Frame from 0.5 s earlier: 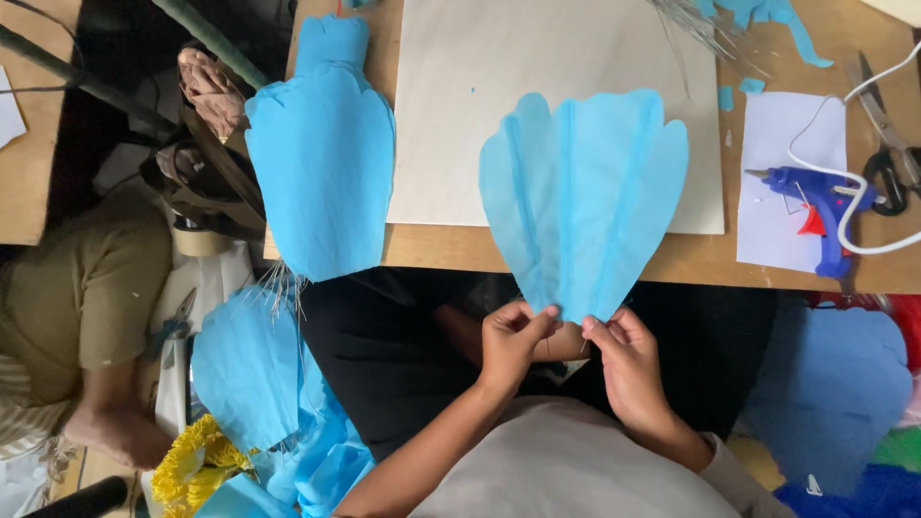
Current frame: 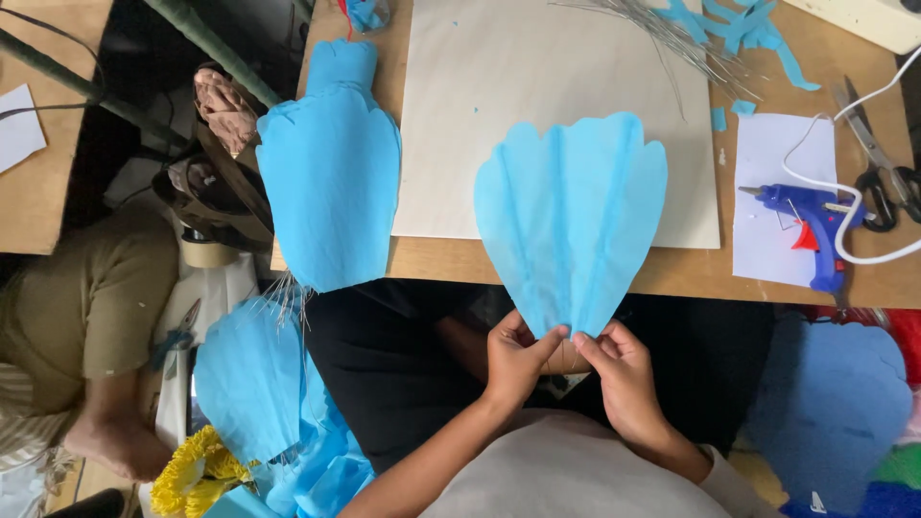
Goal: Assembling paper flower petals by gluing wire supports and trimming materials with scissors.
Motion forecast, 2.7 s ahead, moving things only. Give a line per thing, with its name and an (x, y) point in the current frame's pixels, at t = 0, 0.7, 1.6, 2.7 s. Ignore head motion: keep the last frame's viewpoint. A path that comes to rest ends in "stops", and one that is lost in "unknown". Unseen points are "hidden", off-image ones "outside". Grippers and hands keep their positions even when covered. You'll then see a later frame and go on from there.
light blue wired paper petal: (570, 220) (581, 216) (615, 216) (605, 217)

